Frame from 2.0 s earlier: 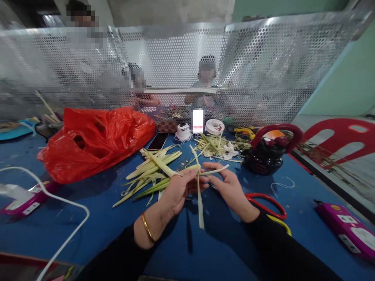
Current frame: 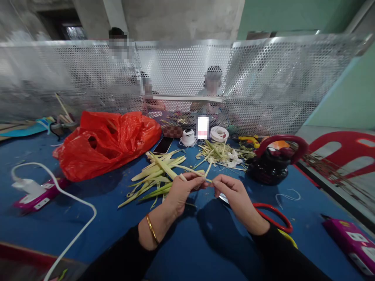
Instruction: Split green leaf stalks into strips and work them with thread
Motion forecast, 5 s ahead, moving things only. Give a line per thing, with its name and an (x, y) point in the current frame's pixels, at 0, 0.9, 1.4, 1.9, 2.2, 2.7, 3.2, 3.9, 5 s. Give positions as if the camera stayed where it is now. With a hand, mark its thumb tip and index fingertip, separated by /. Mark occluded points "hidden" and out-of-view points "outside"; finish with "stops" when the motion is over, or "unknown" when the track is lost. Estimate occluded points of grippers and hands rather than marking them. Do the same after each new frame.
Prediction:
woven cross of pale green leaf strips: (206, 179) (208, 178) (210, 176) (204, 177) (203, 177) (205, 180) (204, 177) (208, 187) (203, 177)
left hand: (206, 177)/(205, 177) (210, 181)/(209, 172) (209, 185)/(212, 172) (206, 178)/(204, 172) (207, 178)/(204, 173) (210, 181)/(205, 175) (207, 177)/(207, 172) (214, 185)/(214, 185) (208, 178)/(208, 172)
right hand: (213, 179)/(214, 190) (202, 187)/(204, 193) (205, 185)/(204, 187) (201, 186)/(206, 193) (199, 189)/(200, 195) (201, 191)/(205, 205) (215, 177)/(214, 180) (223, 171)/(221, 170) (204, 188)/(206, 197)

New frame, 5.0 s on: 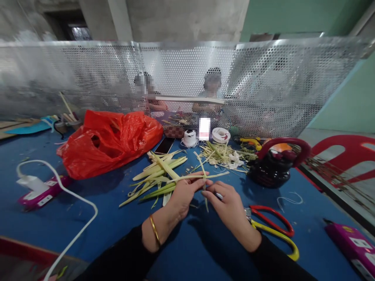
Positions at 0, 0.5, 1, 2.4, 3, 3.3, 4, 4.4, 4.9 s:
woven cross of pale green leaf strips: (204, 178) (203, 178) (201, 180) (196, 185) (205, 188) (202, 189) (204, 186) (206, 188) (210, 191)
right hand: (205, 190)/(207, 199) (208, 188)/(209, 197) (206, 189)/(205, 198) (201, 208)/(197, 209) (195, 209)/(193, 208) (203, 197)/(200, 202) (212, 186)/(212, 185) (210, 194)/(204, 195) (214, 185)/(218, 193)

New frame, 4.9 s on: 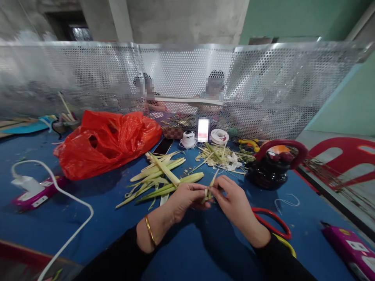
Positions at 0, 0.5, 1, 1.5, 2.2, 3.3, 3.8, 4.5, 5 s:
woven cross of pale green leaf strips: (208, 192) (205, 186) (207, 190) (209, 189) (208, 186) (206, 191) (217, 203) (211, 199) (209, 197)
left hand: (212, 194)/(214, 193) (213, 190)/(211, 189) (212, 195)/(210, 191) (210, 196)/(207, 190) (208, 189)/(204, 186) (209, 194)/(210, 196) (217, 211)/(221, 209) (217, 200)/(216, 200) (216, 195)/(214, 202)
right hand: (212, 187)/(216, 195) (212, 186)/(212, 191) (217, 193)/(213, 191) (211, 187)/(209, 189) (215, 187)/(214, 193) (209, 189)/(207, 189) (220, 179)/(220, 185) (210, 183)/(212, 190) (210, 182)/(210, 189)

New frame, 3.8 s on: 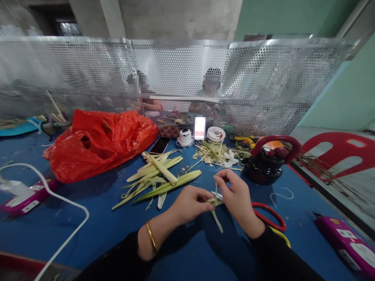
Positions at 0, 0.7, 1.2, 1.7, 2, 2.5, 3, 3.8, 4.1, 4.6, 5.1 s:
woven cross of pale green leaf strips: (215, 201) (209, 197) (206, 195) (201, 184) (203, 178) (197, 176) (200, 178) (210, 188) (210, 191) (208, 196) (212, 194)
left hand: (215, 209)/(218, 206) (214, 197)/(213, 198) (213, 192)/(212, 199) (206, 180)/(205, 184) (209, 178)/(205, 181) (202, 172)/(200, 174) (205, 180)/(204, 176) (212, 185)/(209, 192) (215, 193)/(209, 196) (215, 203)/(212, 206) (215, 199)/(216, 205)
right hand: (217, 177)/(217, 182) (207, 181)/(210, 188) (207, 180)/(207, 187) (209, 176)/(208, 185) (207, 180)/(210, 191) (209, 182)/(210, 186) (198, 193)/(202, 205) (208, 181)/(207, 184) (208, 181)/(209, 188) (208, 186)/(205, 182) (209, 182)/(211, 187)

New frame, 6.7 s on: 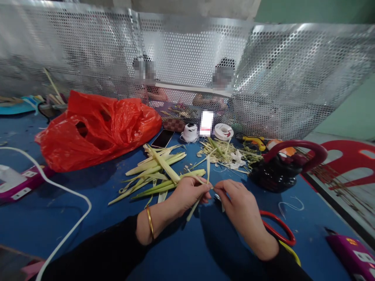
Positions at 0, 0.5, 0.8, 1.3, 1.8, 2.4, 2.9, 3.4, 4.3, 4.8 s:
woven cross of pale green leaf strips: (209, 187) (209, 177) (210, 179) (209, 180) (215, 191) (211, 188) (210, 187) (212, 186) (213, 190) (210, 196)
left hand: (217, 183)/(213, 189) (214, 180)/(215, 174) (216, 183)/(216, 179) (214, 183)/(215, 180) (223, 194)/(217, 198) (215, 183)/(213, 192) (216, 188)/(211, 190) (213, 188)/(211, 187) (219, 193)/(216, 197) (215, 204)/(206, 208)
right hand: (217, 188)/(214, 192) (213, 190)/(212, 195) (210, 192)/(213, 206) (211, 194)/(212, 208) (216, 182)/(216, 190) (219, 177)/(214, 182) (216, 187)/(216, 194) (217, 187)/(219, 195) (214, 184)/(214, 189) (210, 191)/(207, 195)

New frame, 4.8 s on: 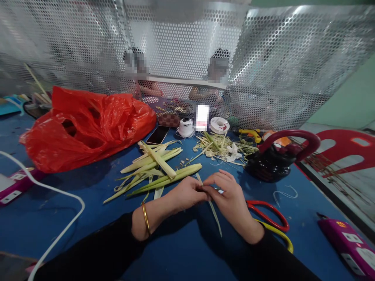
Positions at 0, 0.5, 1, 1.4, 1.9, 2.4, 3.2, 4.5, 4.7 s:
woven cross of pale green leaf strips: (206, 190) (209, 193) (208, 185) (209, 190) (205, 179) (204, 178) (204, 181) (204, 178) (203, 178)
left hand: (210, 198)/(202, 202) (213, 203)/(204, 207) (212, 177)/(214, 191) (213, 189)/(214, 193) (209, 173)/(205, 177) (209, 177)/(202, 178) (212, 181)/(202, 180) (211, 176)/(205, 178) (212, 174)/(204, 181)
right hand: (205, 185)/(203, 189) (210, 183)/(210, 190) (221, 167)/(221, 171) (212, 174)/(211, 179) (206, 179)/(205, 183) (206, 180)/(204, 188) (212, 181)/(208, 185) (208, 179)/(208, 180) (210, 182)/(207, 182)

